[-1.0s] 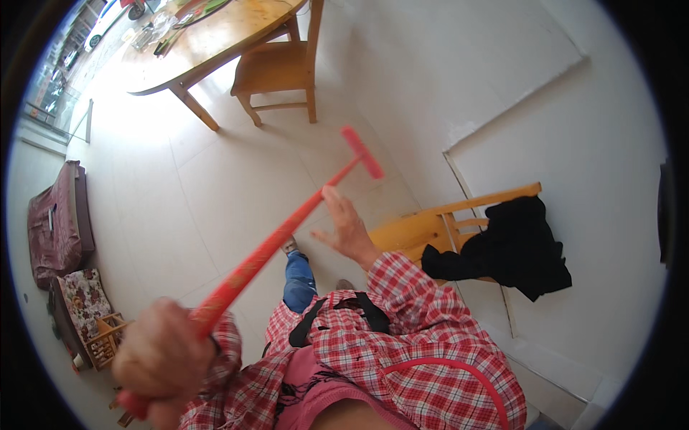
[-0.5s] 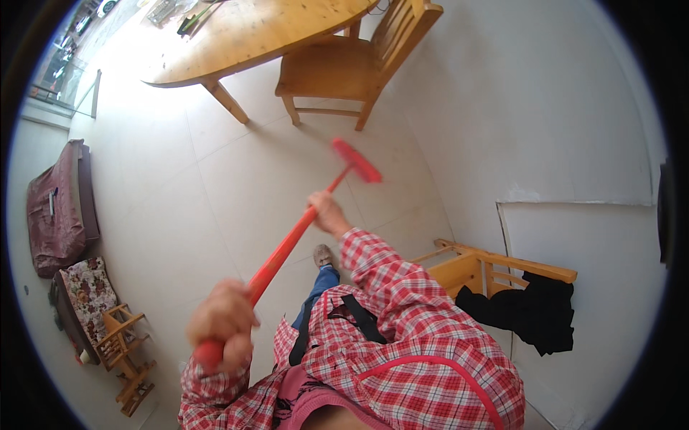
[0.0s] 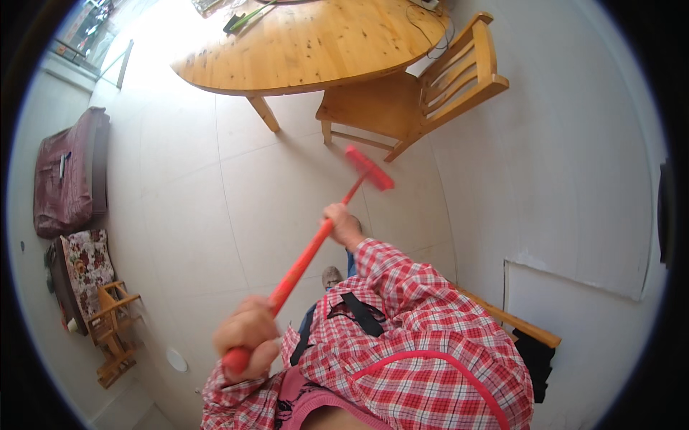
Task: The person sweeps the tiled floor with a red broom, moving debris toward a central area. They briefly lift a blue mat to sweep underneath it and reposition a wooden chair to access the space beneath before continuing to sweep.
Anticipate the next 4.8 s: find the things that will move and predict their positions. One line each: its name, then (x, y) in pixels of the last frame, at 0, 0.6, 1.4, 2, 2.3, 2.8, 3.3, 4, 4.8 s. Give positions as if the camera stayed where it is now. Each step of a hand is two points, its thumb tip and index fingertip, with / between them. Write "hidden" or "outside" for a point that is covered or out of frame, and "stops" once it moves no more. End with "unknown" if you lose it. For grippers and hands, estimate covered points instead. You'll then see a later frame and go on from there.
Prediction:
red broom: (333, 219) (260, 173) (183, 230) (388, 68) (397, 102) (310, 101) (367, 123) (280, 146) (190, 230)
wooden chair with slatted back: (407, 107) (414, 104) (440, 191) (467, 236) stops
left hand: (270, 352)/(253, 355) (120, 225)/(130, 242) (77, 219)/(92, 235) unknown
right hand: (314, 223)/(322, 222) (487, 82)/(506, 74) (529, 240)/(541, 233) (332, 165)/(348, 134) (388, 123)/(393, 117) (284, 146)/(295, 145) (362, 157)/(368, 156) (304, 173)/(305, 170) (220, 225)/(228, 219)

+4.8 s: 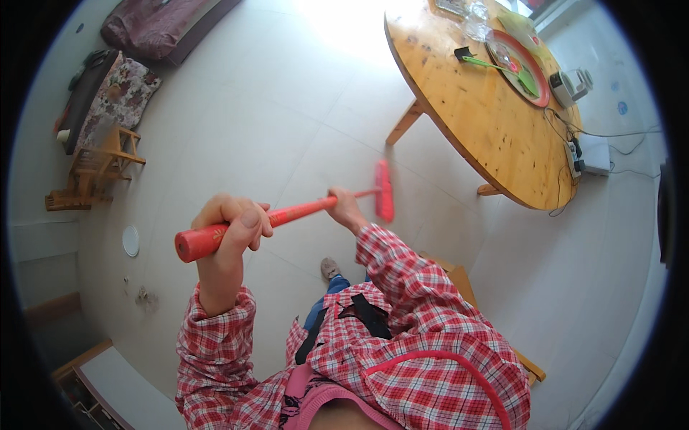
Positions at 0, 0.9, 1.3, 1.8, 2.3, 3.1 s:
red broom: (325, 203) (283, 344) (315, 213) (237, 320) (206, 351) (168, 362)
left hand: (258, 218)/(252, 236) (294, 331)/(293, 334) (341, 185)/(339, 194) (251, 290)/(254, 301) (224, 327)/(226, 331) (184, 347)/(185, 350)
right hand: (321, 200)/(332, 201) (293, 327)/(298, 321) (351, 165)/(375, 139) (212, 250)/(220, 249) (165, 342)/(164, 342) (146, 360)/(145, 361)

